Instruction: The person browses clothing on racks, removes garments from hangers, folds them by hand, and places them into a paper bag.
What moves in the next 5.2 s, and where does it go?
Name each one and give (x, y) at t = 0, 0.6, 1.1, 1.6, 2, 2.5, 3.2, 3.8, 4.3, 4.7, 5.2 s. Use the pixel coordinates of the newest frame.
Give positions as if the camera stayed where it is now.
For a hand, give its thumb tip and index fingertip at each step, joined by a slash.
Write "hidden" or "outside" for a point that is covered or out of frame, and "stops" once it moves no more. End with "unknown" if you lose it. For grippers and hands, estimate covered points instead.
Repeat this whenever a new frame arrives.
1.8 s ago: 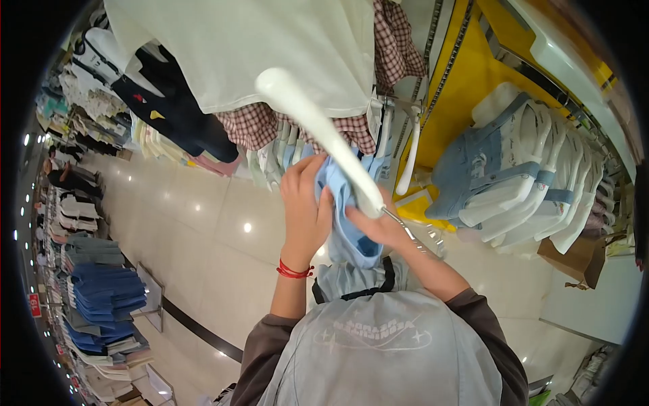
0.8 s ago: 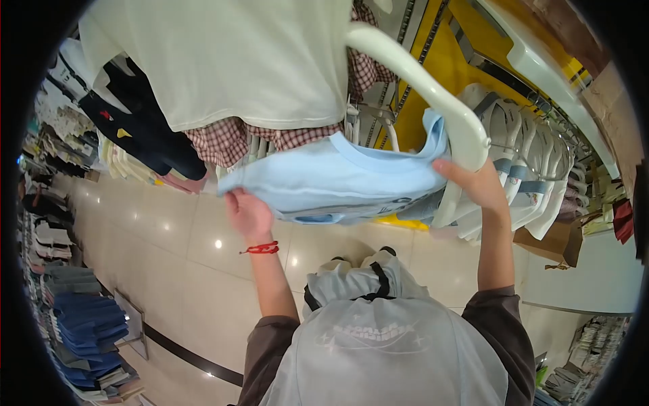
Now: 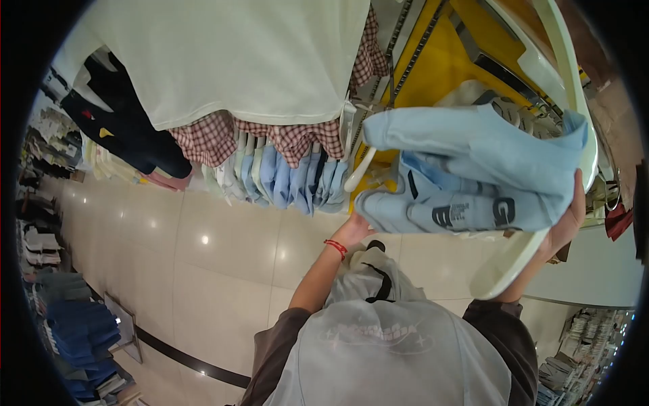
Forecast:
white plastic hanger: (582, 167) (577, 176) (554, 190) (503, 190) (436, 206) (363, 251) (410, 275) (455, 313) (477, 309) (475, 288) (462, 337)
light blue printed tank top: (472, 178) (452, 213) (404, 219) (394, 237) (335, 249) (319, 253) (379, 296) (422, 327) (442, 331) (439, 307) (414, 276)
left hand: (365, 206)/(379, 201) (368, 290)/(380, 277) (272, 254)/(306, 228) (305, 258)/(314, 246) (314, 257)/(337, 242) (347, 266)/(371, 257) (381, 314)/(360, 272) (414, 342)/(421, 326) (431, 336)/(433, 313) (430, 291)/(431, 285) (412, 268)/(413, 257)
right hand: (575, 176)/(565, 144) (559, 186)/(551, 163) (522, 192)/(530, 168) (477, 209)/(485, 195) (410, 228)/(417, 220) (361, 270)/(368, 260) (401, 302)/(396, 295) (453, 332)/(451, 326) (469, 329)/(468, 319) (468, 297)/(472, 291) (467, 314)/(454, 329)

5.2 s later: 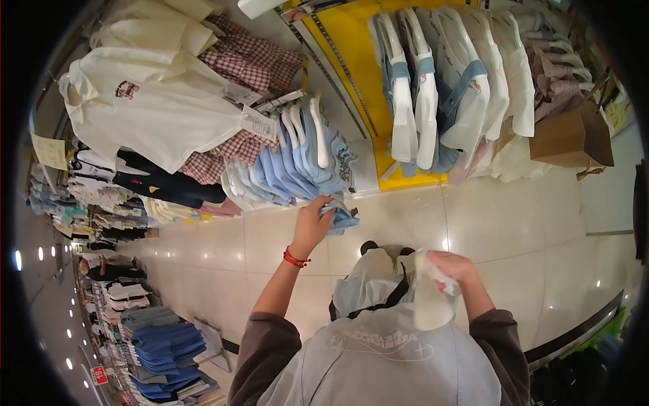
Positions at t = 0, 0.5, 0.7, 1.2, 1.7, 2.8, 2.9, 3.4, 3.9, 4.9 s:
white plastic hanger: (431, 284) (385, 255) (409, 261) hidden hidden hidden hidden (375, 267) (376, 271) (343, 243)
light blue printed tank top: (340, 215) (383, 225) (387, 227) (379, 243) (388, 226) (416, 255) (423, 254) (415, 259) (425, 267) (408, 264)
left hand: (332, 207)/(332, 197) (341, 259)/(358, 247) (354, 282)/(379, 265) (411, 330)/(435, 320) (376, 314)/(388, 314) (409, 272)/(411, 258) (418, 286)/(423, 269) (365, 281)/(356, 265) (372, 254)/(379, 253) (301, 218)/(317, 235)
right hand: (426, 252)/(421, 275) (393, 242)/(388, 256) (396, 241)/(394, 253) (386, 230)/(385, 229) (396, 222)/(396, 218) (381, 268)/(381, 248) (380, 269)/(379, 249) (379, 277)/(378, 259) (391, 277)/(389, 260) (429, 276)/(432, 267)

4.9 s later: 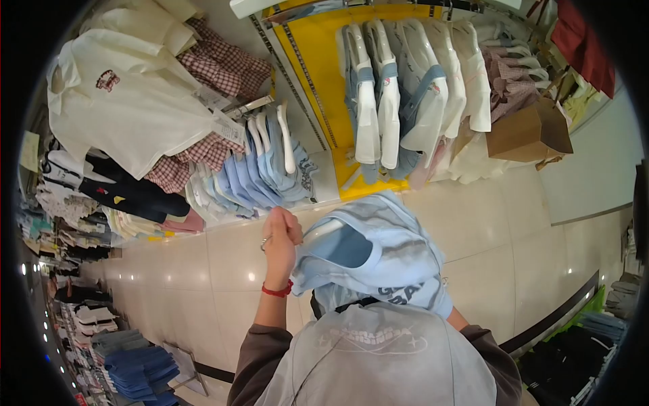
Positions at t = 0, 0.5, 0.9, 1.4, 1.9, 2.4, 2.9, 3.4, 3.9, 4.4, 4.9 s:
white plastic hanger: (316, 233) (319, 223) (336, 219) (290, 227) (351, 198) (343, 203) (292, 124) (292, 125) (278, 127) stops
light blue printed tank top: (380, 254) (370, 225) (357, 225) (278, 227) (334, 222) (356, 222) (311, 164) (311, 165) (295, 161) stops
white plastic hanger: (286, 139) (286, 139) (286, 139) (286, 139) (286, 139) (289, 130) (269, 135) (266, 140) stops
left hand: (274, 210)/(290, 227) (299, 196)/(308, 217) (317, 196)/(321, 218) (298, 220)/(300, 232) (300, 189)/(293, 176) (294, 151)/(289, 148) (276, 155)/(272, 154) (270, 162)/(267, 162) (282, 173)/(267, 157) (276, 190)/(270, 178) (327, 238)/(328, 234)
right hand: (401, 268)/(402, 259) (434, 264)/(436, 258) (382, 224)/(384, 213) (312, 245)/(313, 227) (340, 211)/(348, 191) (337, 209)/(344, 196) (277, 141)/(286, 120) (280, 135)/(288, 130) (275, 153)/(283, 145) (308, 190)/(312, 188) (407, 224)/(407, 225)

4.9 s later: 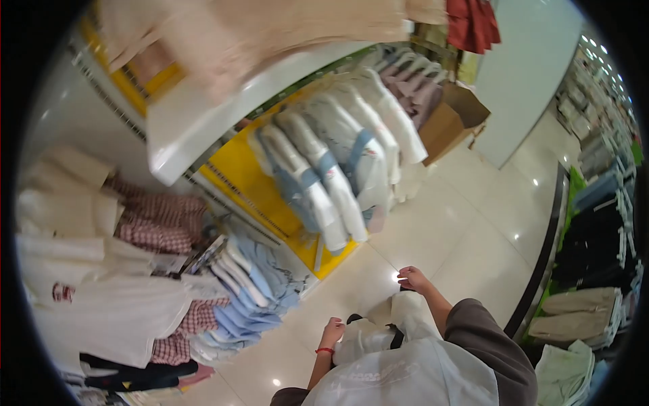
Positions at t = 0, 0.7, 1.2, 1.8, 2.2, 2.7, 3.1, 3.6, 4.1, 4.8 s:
periwinkle blue shirt: hidden (448, 131) (448, 131) (449, 142) (450, 148) (476, 85) (488, 100) (495, 135) (486, 196) (447, 277)
left hand: (343, 325)/(339, 320) (474, 193)/(473, 184) (480, 129)/(481, 120) (471, 122)/(472, 120) (472, 130)/(471, 127) (469, 122)/(467, 120) (497, 116)/(485, 112) (495, 126)/(481, 122) (465, 212)/(448, 214) (444, 314)/(440, 312)
right hand: (401, 272)/(400, 272) (508, 216)/(505, 217) (484, 108)/(481, 106) (429, 149)/(420, 138) (442, 144)/(435, 141) (482, 86)/(476, 87) (487, 95)/(478, 97) (482, 120)/(475, 125) (493, 187)/(481, 185) (453, 245)/(445, 246)

